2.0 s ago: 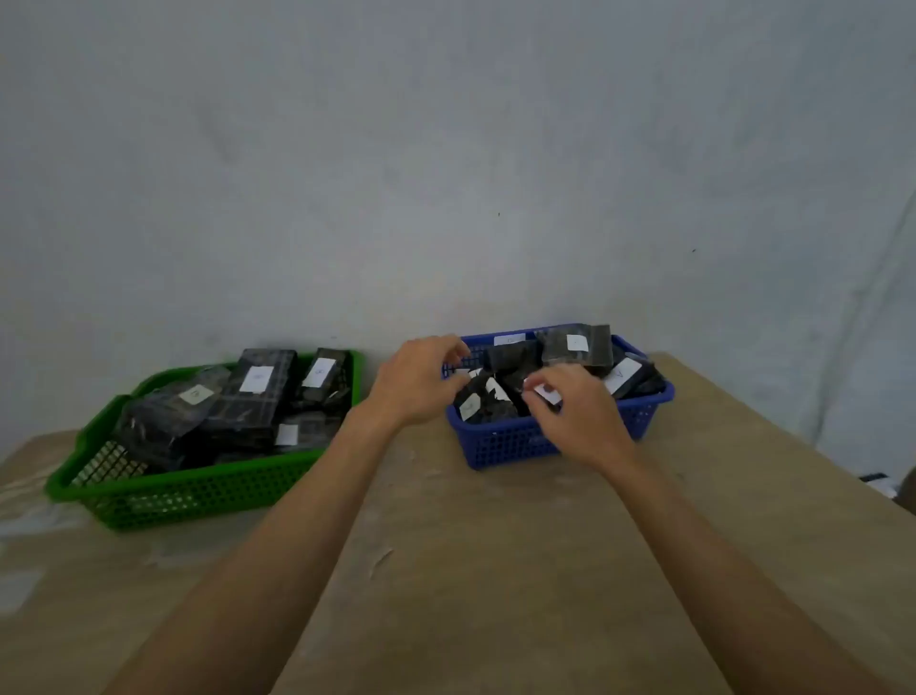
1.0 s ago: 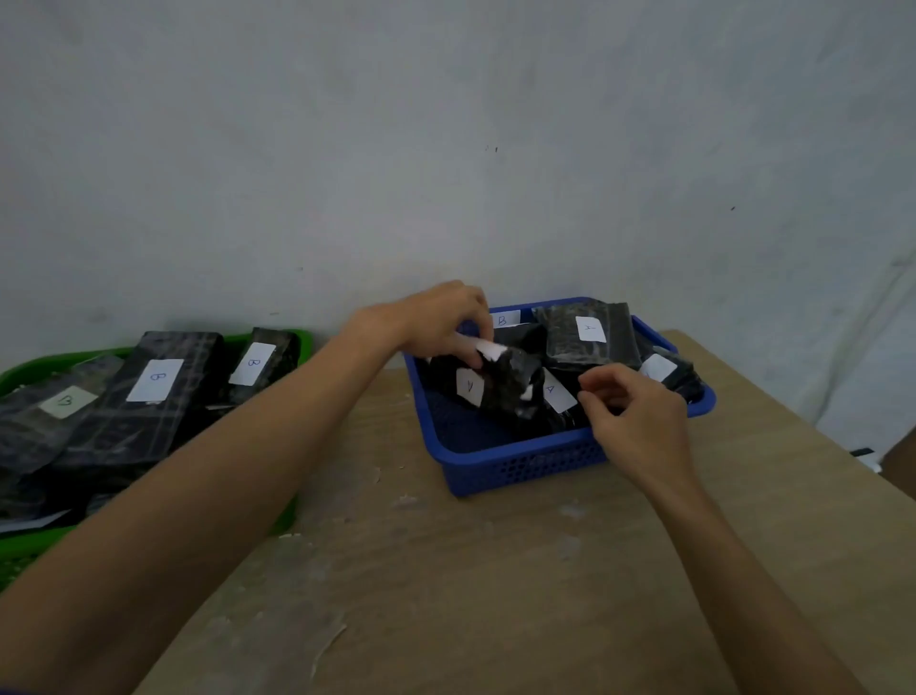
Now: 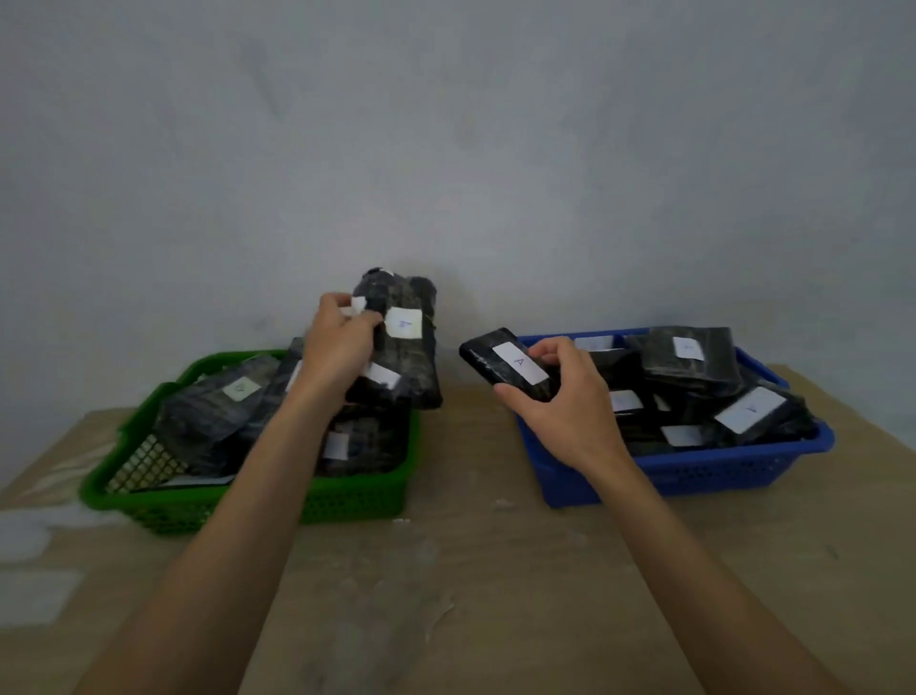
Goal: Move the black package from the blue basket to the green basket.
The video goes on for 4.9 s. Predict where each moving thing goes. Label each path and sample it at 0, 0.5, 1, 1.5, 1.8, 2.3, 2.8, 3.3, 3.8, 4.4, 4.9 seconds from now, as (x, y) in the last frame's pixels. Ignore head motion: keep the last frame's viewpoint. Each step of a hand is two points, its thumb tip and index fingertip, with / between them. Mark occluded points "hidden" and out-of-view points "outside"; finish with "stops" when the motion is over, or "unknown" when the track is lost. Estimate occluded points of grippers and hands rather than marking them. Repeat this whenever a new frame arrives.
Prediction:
crumpled black package A with torn white labels: (398, 337) (278, 328) (355, 367) (354, 394) stops
small slim black package A: (508, 364) (354, 420) (355, 443) stops
long black box B: (276, 394) (276, 394) (277, 398) (236, 333) (249, 319) (302, 302) (577, 354) (568, 413) (598, 421) stops
thick wrapped box with yellowish B label: (218, 408) (218, 408) (218, 408) (218, 408) (218, 408) (237, 368) (437, 285) (536, 306) (522, 345) (509, 346) (537, 345)
small black package with large bold A label: (615, 365) (615, 365) (615, 365) (615, 365) (615, 365) (615, 365) (615, 365) (615, 365) (588, 365) (601, 349) (615, 375)
left hand: (370, 309)/(358, 298) (254, 289)/(237, 292) (293, 321)/(300, 329) (262, 336)/(225, 313) (196, 298)/(229, 305) (240, 425)/(210, 349) (459, 328)/(396, 253) (576, 348)/(507, 280) (567, 361)/(498, 316) (550, 342)/(490, 318) (595, 356)/(516, 317)
right hand: (497, 390)/(526, 358) (326, 409)/(376, 407) (374, 373)/(396, 344) (318, 349)/(326, 347) (280, 334)/(290, 322) (342, 316)/(341, 318) (593, 362)/(617, 319) (568, 416)/(575, 408) (575, 364)/(578, 344) (613, 371)/(589, 326) (666, 366)/(633, 359)

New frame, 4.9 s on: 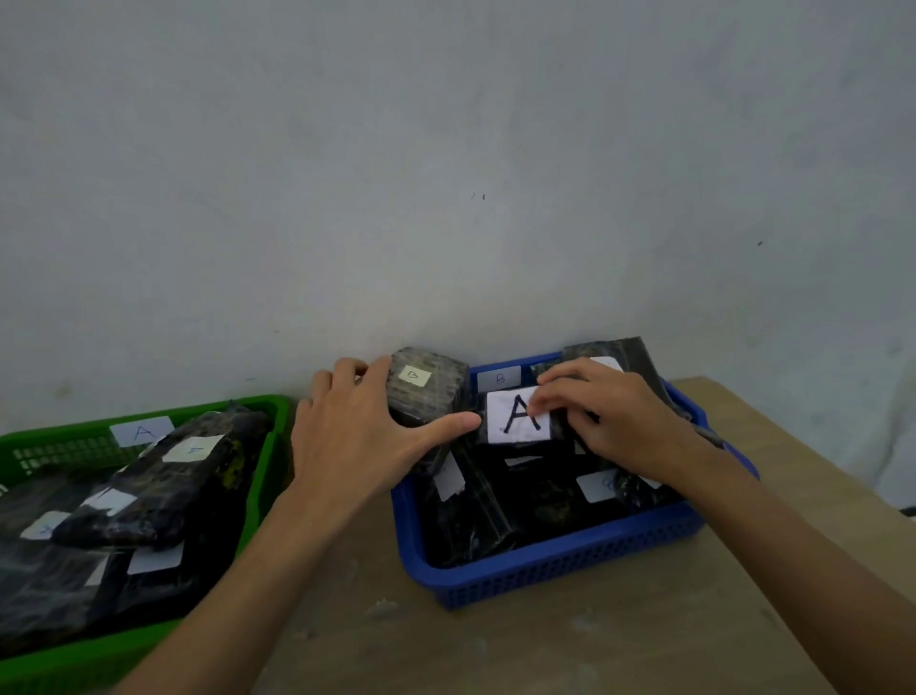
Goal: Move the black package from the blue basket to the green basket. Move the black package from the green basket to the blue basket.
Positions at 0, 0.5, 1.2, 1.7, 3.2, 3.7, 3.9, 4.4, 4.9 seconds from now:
thick wrapped box with yellowish B label: (426, 390) (439, 402) (449, 436) stops
small black package with large bold A label: (520, 418) (522, 424) (526, 365) (494, 364) outside outside stops
small narrow black package A: (666, 471) (666, 471) (666, 471) (664, 463) outside outside outside outside outside
flat square black package A: (43, 559) (43, 559) hidden hidden outside outside outside outside outside
left hand: (474, 414)/(393, 361) (501, 451)/(412, 379) (528, 409)/(504, 353) (506, 394)/(469, 356) (31, 579)/outside outside outside outside outside
right hand: (573, 406)/(533, 402) (536, 465)/(515, 405) (562, 402)/(567, 319) (693, 471)/(659, 421) (9, 531)/(37, 484) (18, 502)/(56, 462) outside/(19, 428) (58, 471)/(96, 435) (35, 485)/outside

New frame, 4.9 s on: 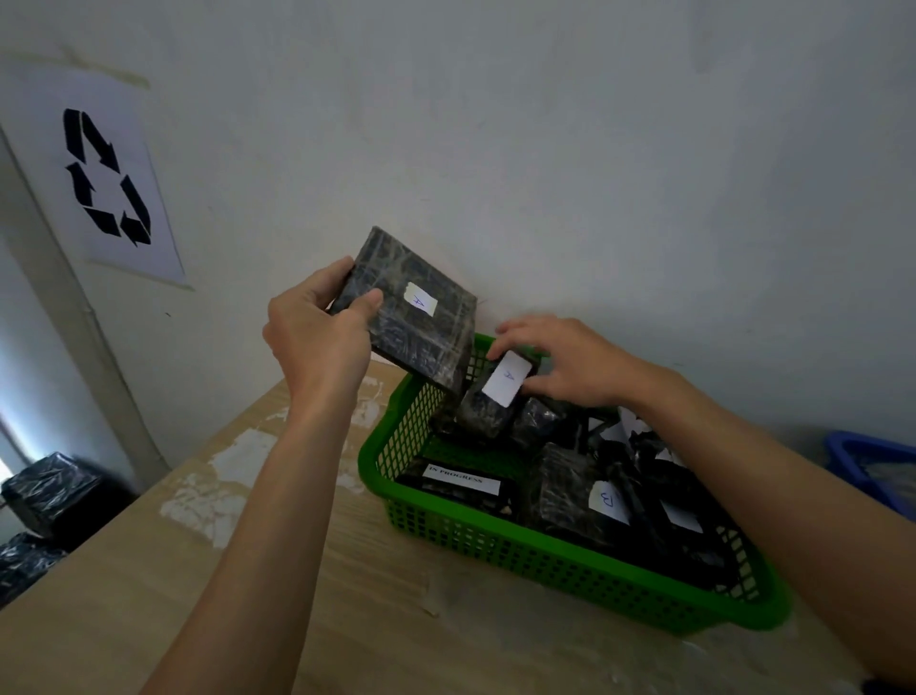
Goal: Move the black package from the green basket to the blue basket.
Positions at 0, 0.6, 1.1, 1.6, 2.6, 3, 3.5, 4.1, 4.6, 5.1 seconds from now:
crumpled black package A with torn white labels: (651, 447) (651, 447) (651, 447) (686, 477) (688, 442) (733, 401) (735, 397) (644, 457) (655, 452) (477, 427)
small slim black package A: (683, 524) (683, 524) (683, 524) (683, 524) (649, 465) (694, 438) (690, 426) (625, 546) stops
flat square black package A: (409, 308) (463, 348) (478, 341) (546, 401) stops
small black package A with side text strip: (458, 484) (456, 475) (492, 406) (492, 432) hidden hidden hidden (472, 461) (472, 461) hidden
thick wrapped box with white B label: (580, 497) (580, 497) (580, 497) (580, 497) (617, 489) (629, 490) (651, 470) (466, 343) (478, 307) (447, 257)
left hand: (378, 289)/(346, 256) (430, 334)/(408, 309) (453, 347)/(432, 319) (496, 389)/(503, 398) (602, 519)/(603, 420) (607, 528)/(614, 398) (641, 503)/(639, 383) (462, 373)/(440, 271) (482, 337)/(436, 241) (466, 290)/(389, 210)
right hand: (517, 388)/(490, 354) (468, 504)/(472, 469) (514, 402)/(497, 378) (585, 450)/(577, 412) (678, 511)/(667, 392) (741, 474)/(752, 362) (745, 473)/(762, 348) (667, 511)/(653, 447) (719, 486)/(709, 457) (565, 474)/(522, 420)

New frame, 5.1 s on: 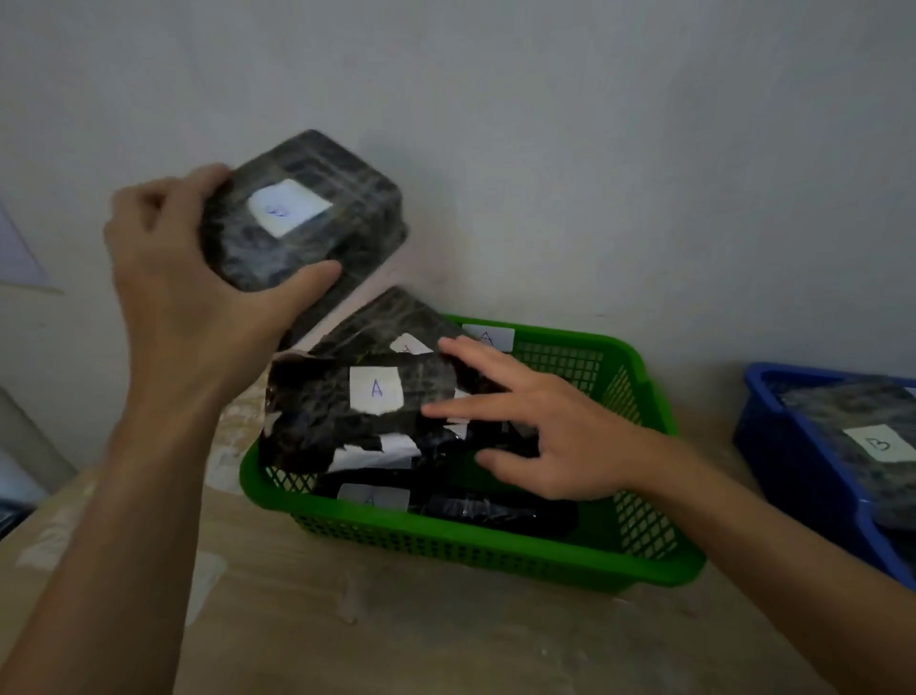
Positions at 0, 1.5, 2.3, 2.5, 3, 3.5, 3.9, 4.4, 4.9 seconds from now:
crumpled black package A with torn white labels: (384, 413) (431, 459) stops
thick wrapped box with white B label: (303, 222) (442, 302) (435, 309) (436, 310) (479, 282) outside outside outside outside
small slim black packages B: hidden (553, 349) (588, 423) (562, 435) (599, 354) outside outside outside outside
left hand: (334, 260)/(228, 171) (443, 330)/(395, 256) (434, 331)/(391, 265) (435, 335)/(392, 267) (480, 340)/(423, 230) outside outside outside outside
right hand: (480, 451)/(426, 400) (570, 382)/(542, 340) (613, 425)/(572, 424) (591, 436)/(554, 434) (614, 396)/(592, 345) outside outside outside outside

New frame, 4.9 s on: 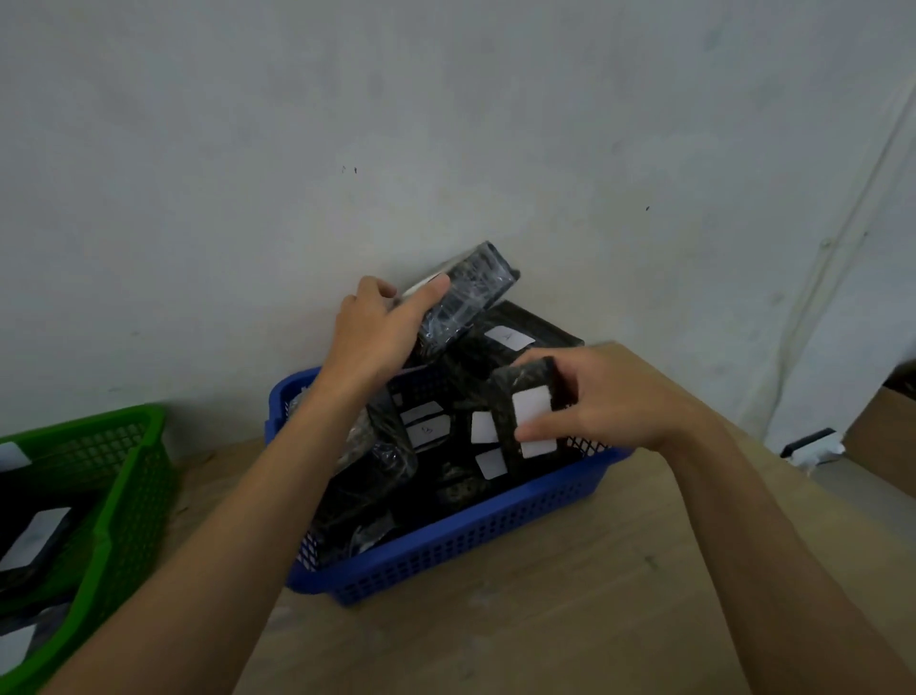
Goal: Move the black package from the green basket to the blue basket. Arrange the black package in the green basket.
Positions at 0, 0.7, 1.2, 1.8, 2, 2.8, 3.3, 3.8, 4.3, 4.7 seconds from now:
thick wrapped box with white B label: (455, 297) (417, 294) (410, 289) (514, 407) (511, 416) (511, 416) (511, 416) (511, 416) hidden hidden
small slim black packages B: (532, 416) (507, 462) (507, 473) hidden hidden hidden hidden hidden hidden hidden
flat rectangular wrapped package A: (512, 340) (512, 340) (521, 338) (641, 259) (583, 280) (560, 291) (327, 313) (78, 453) (74, 554) (74, 554)
smooth dark rectangular package A: hidden (442, 381) (442, 381) (442, 381) (442, 381) (442, 278) outside outside outside outside
left hand: (442, 270)/(402, 288) (407, 280)/(385, 291) (416, 285)/(376, 284) (506, 462)/(490, 368) (482, 305)/(465, 354) (432, 243)/(391, 236) outside outside outside outside
right hand: (522, 430)/(507, 398) (506, 475)/(482, 443) (516, 355)/(540, 329) (683, 267)/(715, 252) (620, 291)/(648, 278) (580, 304)/(603, 287) (319, 404)/(338, 293) outside/(7, 483) outside/(5, 514) outside

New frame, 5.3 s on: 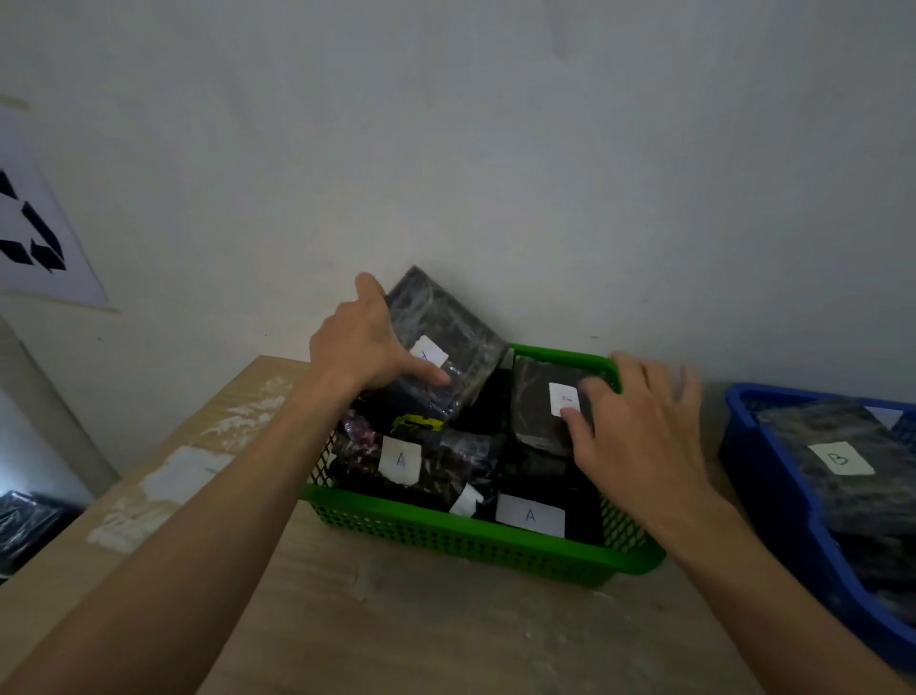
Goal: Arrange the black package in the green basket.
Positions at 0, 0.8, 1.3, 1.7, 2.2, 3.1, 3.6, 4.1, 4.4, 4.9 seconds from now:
crumpled black package A with torn white labels: (418, 463) (534, 332) (540, 385) (567, 390) (533, 382) stops
small black package with large bold A label: hidden (462, 403) (462, 403) (462, 403) (462, 403) (462, 403) (463, 380) (466, 352) (498, 360) (474, 380)
small narrow black package A: hidden (370, 391) hidden hidden hidden (400, 351) (430, 411) (505, 330) (556, 345) (508, 370)
flat square black package A: (437, 341) (339, 302) (386, 350) (406, 368) (376, 349) (298, 306) (309, 312) (339, 324) (407, 389) (306, 324)
smooth dark rectangular package A: (552, 404) (535, 444) stops
left hand: (456, 375)/(378, 303) (328, 289)/(277, 290) (378, 332)/(326, 315) (398, 343)/(345, 328) (355, 338)/(317, 337) (278, 326)/(245, 326) (298, 334)/(258, 327) (355, 339)/(312, 331) (423, 403)/(392, 393) (330, 342)/(280, 336)
right hand: (568, 411)/(587, 403) (582, 330)/(600, 338) (578, 372)/(616, 388) (542, 415)/(558, 389) (508, 508)/(466, 501) (410, 372)/(394, 335) (472, 428)/(409, 382) (490, 377)/(489, 312) (517, 390)/(538, 328) (498, 401)/(485, 348)

